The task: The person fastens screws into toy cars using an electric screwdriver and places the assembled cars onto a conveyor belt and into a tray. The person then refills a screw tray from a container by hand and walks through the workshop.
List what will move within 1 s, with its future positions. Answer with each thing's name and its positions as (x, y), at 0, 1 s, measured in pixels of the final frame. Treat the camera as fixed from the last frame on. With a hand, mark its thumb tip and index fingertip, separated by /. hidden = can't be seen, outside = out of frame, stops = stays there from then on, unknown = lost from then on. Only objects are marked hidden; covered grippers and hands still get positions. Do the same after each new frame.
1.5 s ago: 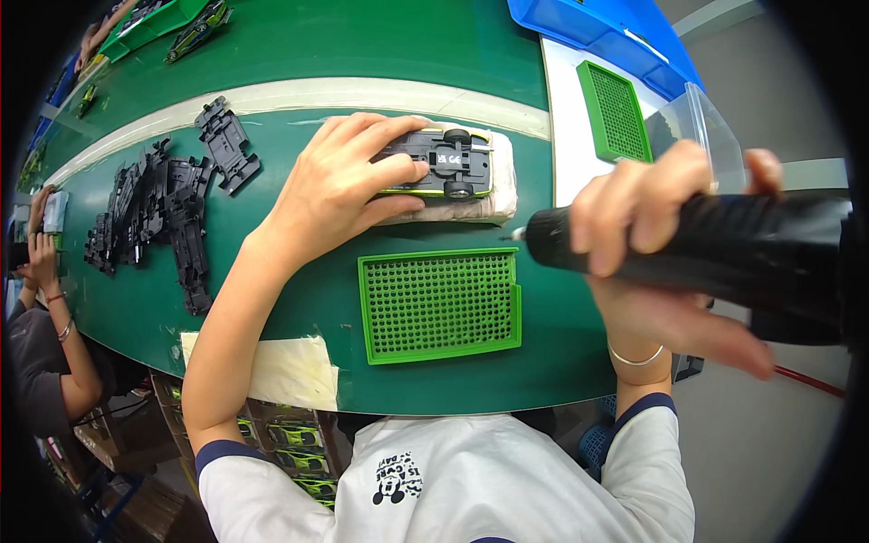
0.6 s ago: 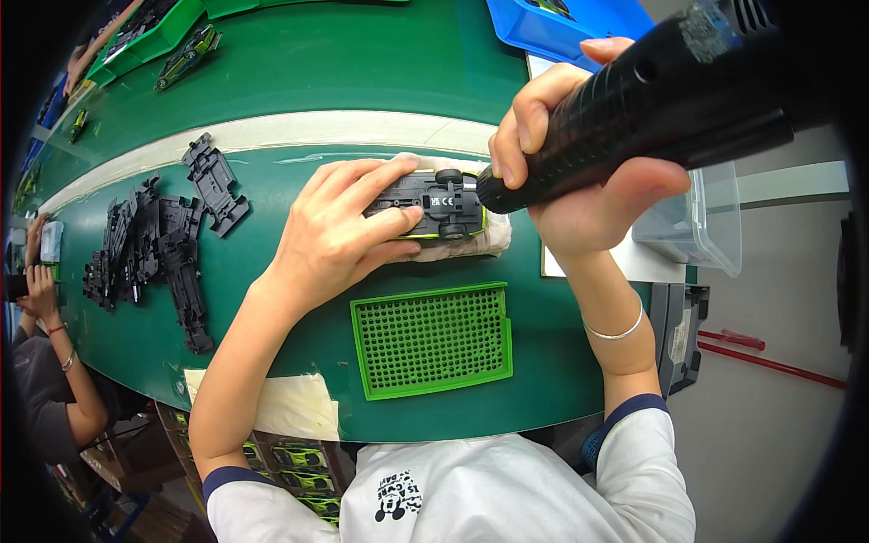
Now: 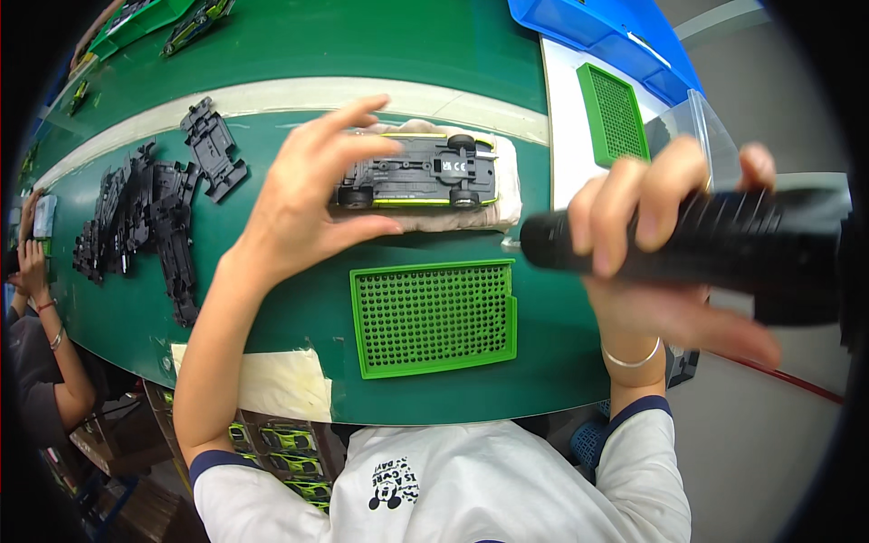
black electric screwdriver: (699, 247) (669, 242)
left hand: (379, 219)/(385, 154) (345, 215)/(319, 185)

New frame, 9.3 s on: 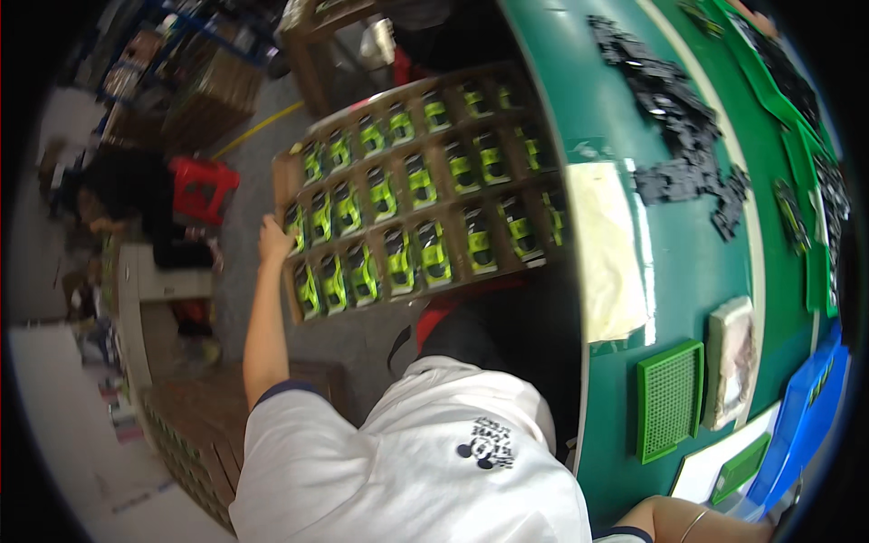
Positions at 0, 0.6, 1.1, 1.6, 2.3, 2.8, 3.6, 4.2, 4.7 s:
lime green and black toy car: (792, 214) (780, 214) (739, 334) (721, 353) (723, 354) (723, 355) (716, 353) stops
left hand: (293, 233)/(265, 219) (765, 211)/(783, 199) (731, 332)/(758, 332) (713, 362)/(736, 355) (712, 362)/(740, 358) (714, 362)/(743, 358) (708, 357)/(735, 348) (707, 342)/(745, 332) (709, 313)/(736, 295)

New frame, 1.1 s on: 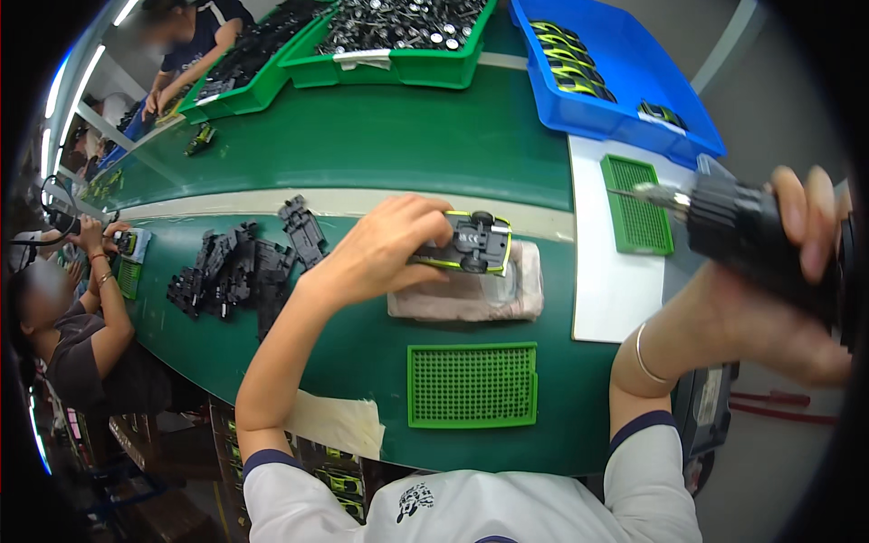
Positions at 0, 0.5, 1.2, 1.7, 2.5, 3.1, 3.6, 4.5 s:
black electric screwdriver: (760, 238) (641, 329) (624, 324) (665, 336) (643, 341) (628, 344) (614, 333) (366, 177)
lime green and black toy car: (448, 240) (466, 268) (465, 269) (466, 271) (464, 276) (462, 271) (460, 268) (455, 280)
left hand: (430, 269)/(431, 235) (459, 301)/(454, 272) (456, 306)/(454, 272) (455, 305)/(456, 268) (452, 307)/(448, 270) (435, 304)/(428, 256) (401, 300)/(384, 265) (410, 301)/(387, 281)

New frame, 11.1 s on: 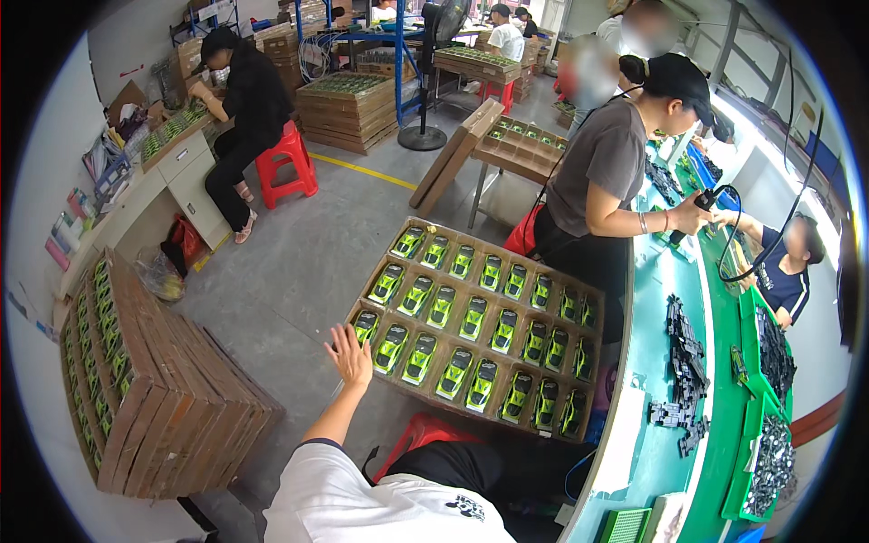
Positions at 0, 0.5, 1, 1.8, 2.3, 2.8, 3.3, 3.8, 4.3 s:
left hand: (365, 342)/(346, 326) (424, 366)/(413, 343) (463, 370)/(452, 348) (456, 369)/(451, 347) (455, 374)/(449, 352) (465, 373)/(459, 349) (468, 361)/(464, 342) (624, 421)/(635, 402) (617, 457)/(633, 436)

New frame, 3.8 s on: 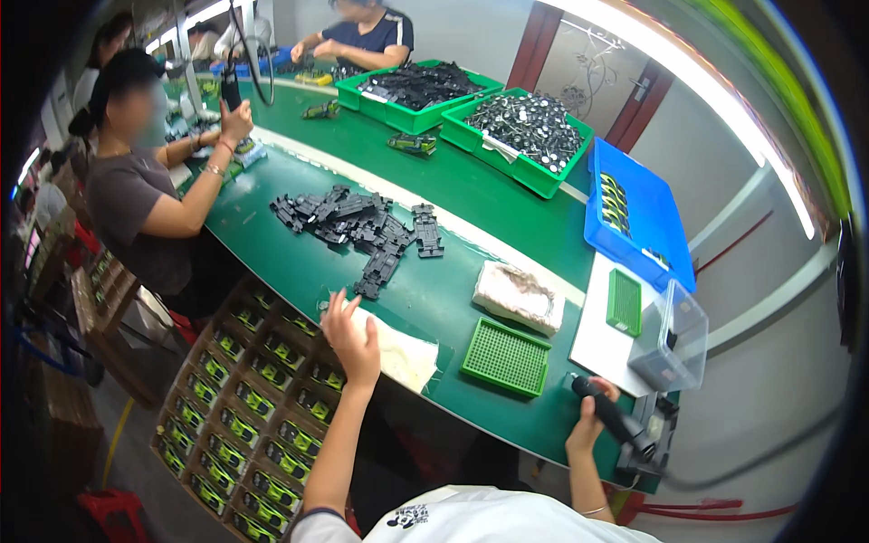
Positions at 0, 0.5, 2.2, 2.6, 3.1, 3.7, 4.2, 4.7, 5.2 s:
black electric screwdriver: (614, 418) (555, 390) (527, 356) (527, 356) (527, 356) hidden hidden hidden hidden
left hand: (369, 321)/(352, 303) (409, 335)/(392, 312) outside outside outside (114, 531)/(118, 533) (74, 409)/(76, 412) (77, 265)/(81, 264) (77, 247)/(79, 251)
right hand: (585, 395)/(600, 379) (559, 399)/(590, 382) (355, 521)/(360, 506) outside (155, 479)/(160, 471) (102, 347)/(107, 338) (91, 323)/(100, 323) (80, 264)/(84, 272) (94, 208)/(97, 216)

